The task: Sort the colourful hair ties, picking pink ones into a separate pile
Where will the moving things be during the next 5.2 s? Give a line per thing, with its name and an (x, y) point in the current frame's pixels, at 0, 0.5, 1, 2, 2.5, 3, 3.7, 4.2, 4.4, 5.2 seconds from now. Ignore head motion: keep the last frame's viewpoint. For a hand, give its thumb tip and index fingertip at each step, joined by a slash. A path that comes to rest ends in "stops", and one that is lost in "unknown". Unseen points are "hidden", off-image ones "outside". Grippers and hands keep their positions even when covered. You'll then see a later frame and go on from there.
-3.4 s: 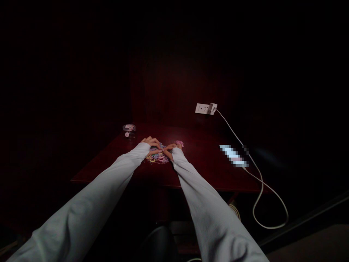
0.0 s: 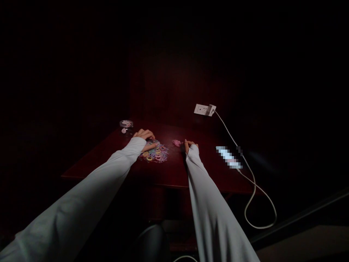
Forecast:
left hand: (156, 143)/(153, 141) (152, 135)/(154, 137) (158, 153)/(157, 147) (152, 141)/(153, 141) (151, 133)/(149, 138) (150, 129)/(152, 138) (154, 153)/(158, 143) (154, 146)/(156, 142) (154, 145)/(156, 142) (154, 140)/(154, 140)
right hand: (185, 138)/(181, 144) (168, 144)/(165, 153) (168, 143)/(166, 155) (166, 145)/(162, 152) (156, 153)/(155, 143) (152, 151)/(153, 146) (162, 143)/(162, 144) (163, 144)/(165, 144) (163, 143)/(165, 144) (162, 142)/(161, 142)

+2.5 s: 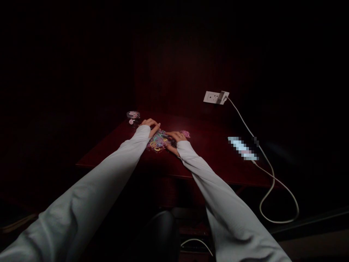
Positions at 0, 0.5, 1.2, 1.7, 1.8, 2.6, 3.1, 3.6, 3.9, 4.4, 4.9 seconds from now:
left hand: (158, 123)/(157, 129) (157, 120)/(160, 129) (163, 143)/(166, 133) (162, 137)/(164, 133) (162, 135)/(164, 133) (162, 130)/(162, 131) (161, 142)/(162, 136) (161, 136)/(161, 133) (160, 132)/(161, 129) stops
right hand: (165, 144)/(163, 134) (161, 142)/(161, 136) (170, 134)/(170, 134) (171, 134)/(173, 134) (172, 134)/(173, 134) (170, 133)/(169, 133) (164, 141)/(167, 134) (167, 136)/(168, 135) (168, 134)/(169, 134) (166, 138)/(167, 133) (171, 133)/(168, 134)

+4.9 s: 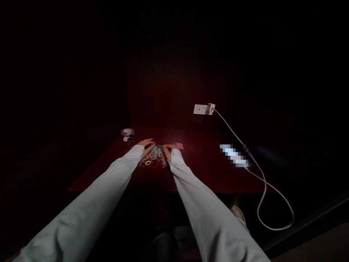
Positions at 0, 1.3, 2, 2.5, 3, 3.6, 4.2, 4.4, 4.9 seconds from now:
left hand: (153, 145)/(155, 143) (153, 136)/(160, 146) (147, 141)/(143, 147) (151, 142)/(148, 155) (153, 147)/(152, 148) (152, 141)/(155, 141) (155, 145)/(157, 145) (158, 150)/(159, 149) (159, 153)/(159, 152)
right hand: (163, 146)/(161, 147) (172, 142)/(166, 147) (166, 149)/(166, 150) (162, 149)/(158, 146) (169, 142)/(162, 144) (162, 150)/(160, 147) (161, 150)/(162, 152) (162, 149)/(163, 152) (159, 151)/(162, 153)

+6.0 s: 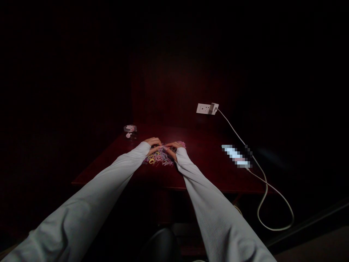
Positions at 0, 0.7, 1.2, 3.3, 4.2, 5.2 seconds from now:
pink hair tie: hidden hidden hidden hidden (164, 146) (183, 144)
right hand: (164, 146)/(163, 147) (167, 143)/(169, 147) (166, 144)/(167, 148) (190, 140)/(185, 148) (162, 147)/(161, 144) (183, 143)/(184, 146)

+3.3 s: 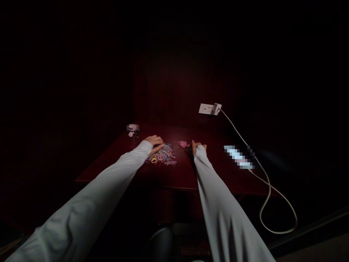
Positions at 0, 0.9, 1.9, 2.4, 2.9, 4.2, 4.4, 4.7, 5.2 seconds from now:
pink hair tie: hidden (166, 146) (185, 144) hidden hidden hidden hidden hidden hidden
right hand: (192, 140)/(188, 148) (165, 147)/(164, 144) (185, 143)/(186, 146) (188, 139)/(187, 148) (163, 150)/(163, 149) (164, 152)/(167, 151) (166, 151)/(166, 151) (167, 147)/(166, 149) (169, 145)/(166, 149)

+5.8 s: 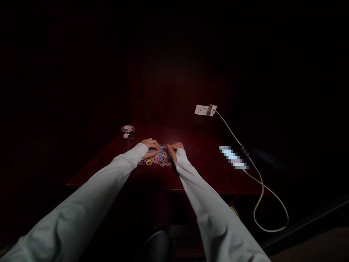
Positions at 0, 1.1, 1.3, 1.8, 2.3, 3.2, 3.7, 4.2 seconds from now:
right hand: (166, 144)/(164, 148) (167, 144)/(163, 149) (166, 144)/(163, 149) (166, 146)/(164, 149) (166, 149)/(164, 150) (168, 148)/(165, 151) (170, 147)/(166, 150) (174, 146)/(173, 154)

